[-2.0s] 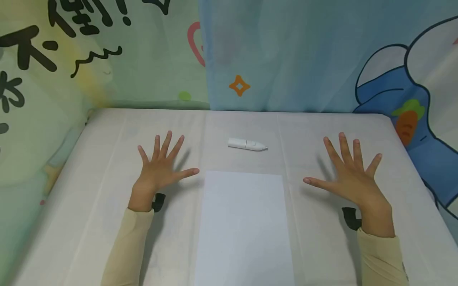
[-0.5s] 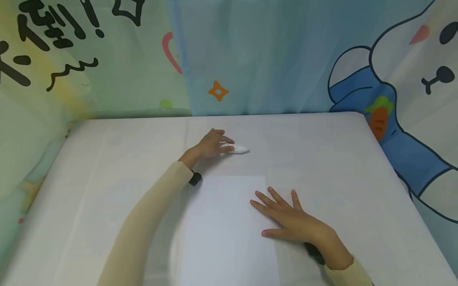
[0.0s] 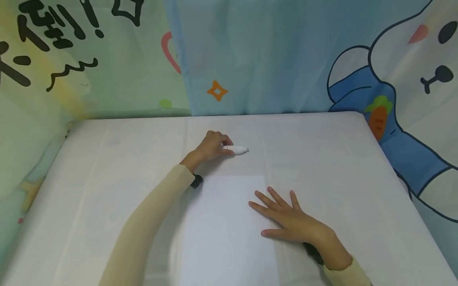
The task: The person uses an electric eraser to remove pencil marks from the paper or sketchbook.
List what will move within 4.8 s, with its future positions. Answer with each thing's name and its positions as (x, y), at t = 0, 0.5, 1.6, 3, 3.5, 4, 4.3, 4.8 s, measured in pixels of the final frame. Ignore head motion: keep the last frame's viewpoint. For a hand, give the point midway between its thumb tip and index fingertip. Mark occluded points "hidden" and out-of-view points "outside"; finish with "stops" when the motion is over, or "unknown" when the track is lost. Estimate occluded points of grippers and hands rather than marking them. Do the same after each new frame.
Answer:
white electric eraser: (230, 149) (230, 150) (212, 141) (186, 154) (186, 162) (190, 162) (194, 161) (199, 163)
left hand: (247, 149) (248, 151) (232, 140) (206, 150) (207, 161) (211, 163) (215, 164) (219, 166)

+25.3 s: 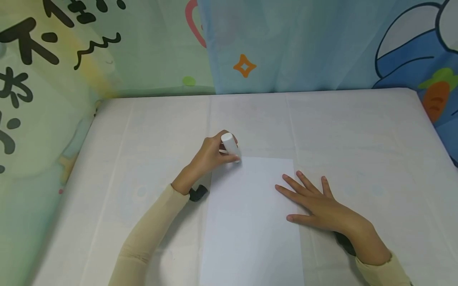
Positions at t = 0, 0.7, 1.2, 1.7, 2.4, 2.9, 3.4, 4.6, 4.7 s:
white electric eraser: (231, 146) (231, 145) (231, 148) (232, 150) (232, 154) stops
left hand: (251, 151) (251, 150) (251, 153) (251, 155) (251, 158) stops

